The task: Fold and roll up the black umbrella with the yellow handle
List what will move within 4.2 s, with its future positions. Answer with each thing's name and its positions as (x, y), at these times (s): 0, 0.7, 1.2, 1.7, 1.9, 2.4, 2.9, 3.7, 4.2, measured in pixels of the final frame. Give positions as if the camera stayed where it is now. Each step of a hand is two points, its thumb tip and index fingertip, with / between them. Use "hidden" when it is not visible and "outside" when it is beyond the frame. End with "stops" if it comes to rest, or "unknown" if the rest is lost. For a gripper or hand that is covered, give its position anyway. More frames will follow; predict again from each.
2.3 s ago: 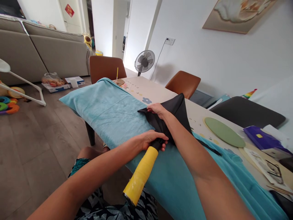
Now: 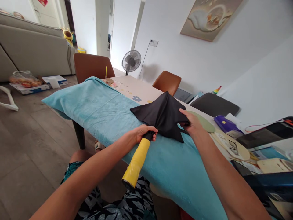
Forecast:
black umbrella with yellow handle: (157, 119) (153, 120) (152, 121) (154, 118) (156, 118) (156, 118) (156, 118) (151, 120) (151, 118)
right hand: (179, 109)/(181, 111) (143, 103)/(147, 106) (133, 107)/(132, 109) (180, 118)/(179, 118) (180, 125)/(180, 126) (176, 128)/(178, 129) (179, 109)/(185, 110) unknown

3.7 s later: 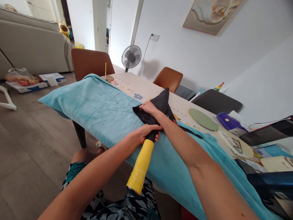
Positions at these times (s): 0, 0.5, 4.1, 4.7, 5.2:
black umbrella with yellow handle: (155, 120) (155, 117) (167, 129) (169, 130) (163, 130)
left hand: (163, 128)/(160, 129) (159, 127)/(157, 129) (162, 137)/(165, 144) (170, 146)/(165, 145) (159, 140)/(157, 140)

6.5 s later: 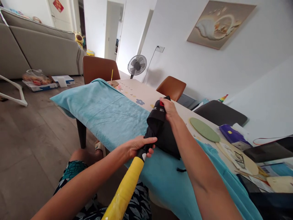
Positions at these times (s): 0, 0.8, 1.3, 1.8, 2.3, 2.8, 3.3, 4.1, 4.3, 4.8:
left hand: (158, 139)/(153, 141) (154, 140)/(153, 143) (154, 141)/(153, 144) (153, 138)/(153, 143) (152, 141)/(153, 145) (156, 137)/(153, 141) (152, 139)/(152, 143) (152, 136)/(155, 142) (157, 141)/(157, 144) (153, 143)/(150, 142)
right hand: (159, 98)/(161, 101) (172, 113)/(171, 113) (175, 124)/(175, 127) (182, 119)/(182, 120) (186, 114)/(182, 113) (151, 102)/(150, 105) unknown

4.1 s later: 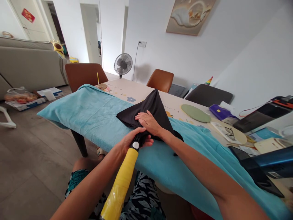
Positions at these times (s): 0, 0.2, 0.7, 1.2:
left hand: (145, 129)/(149, 134) (150, 132)/(151, 136) (147, 135)/(144, 135) (147, 135)/(145, 136)
right hand: (140, 119)/(135, 121) (143, 122)/(138, 123) (148, 122)/(144, 115) (164, 137)/(160, 137)

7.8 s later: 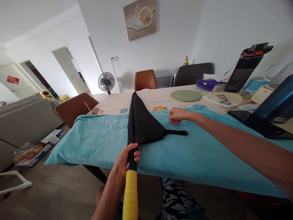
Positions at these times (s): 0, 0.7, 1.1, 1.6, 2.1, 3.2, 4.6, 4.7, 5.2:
black umbrella with yellow handle: (140, 130) (138, 129) (135, 129) (135, 129) (136, 129) (138, 128) (133, 130) stops
left hand: (137, 144)/(136, 146) (139, 141)/(135, 142) (138, 138)/(135, 142) (139, 139)/(136, 139) (137, 141)/(136, 143) (138, 141)/(136, 146) (135, 139)/(137, 143) stops
right hand: (169, 122)/(169, 123) (148, 112)/(150, 112) (117, 106)/(120, 107) (108, 130)/(112, 133) (116, 120)/(118, 120) (156, 112)/(158, 114) (111, 126)/(114, 128) (110, 121)/(111, 125) (134, 116)/(132, 118)

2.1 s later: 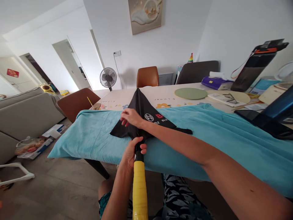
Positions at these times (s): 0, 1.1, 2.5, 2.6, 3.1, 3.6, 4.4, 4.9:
left hand: (142, 137)/(141, 139) (143, 137)/(141, 142) (140, 135)/(142, 139) (139, 135)/(142, 139) (139, 135)/(142, 139) (135, 131)/(145, 135) (149, 138)/(146, 141) (146, 137)/(148, 140)
right hand: (121, 115)/(123, 115) (162, 109)/(163, 111) (114, 121)/(117, 124) (114, 116)/(115, 120) (139, 112)/(138, 114) (133, 127)/(133, 132) (134, 123)/(133, 125) (150, 106)/(153, 110)

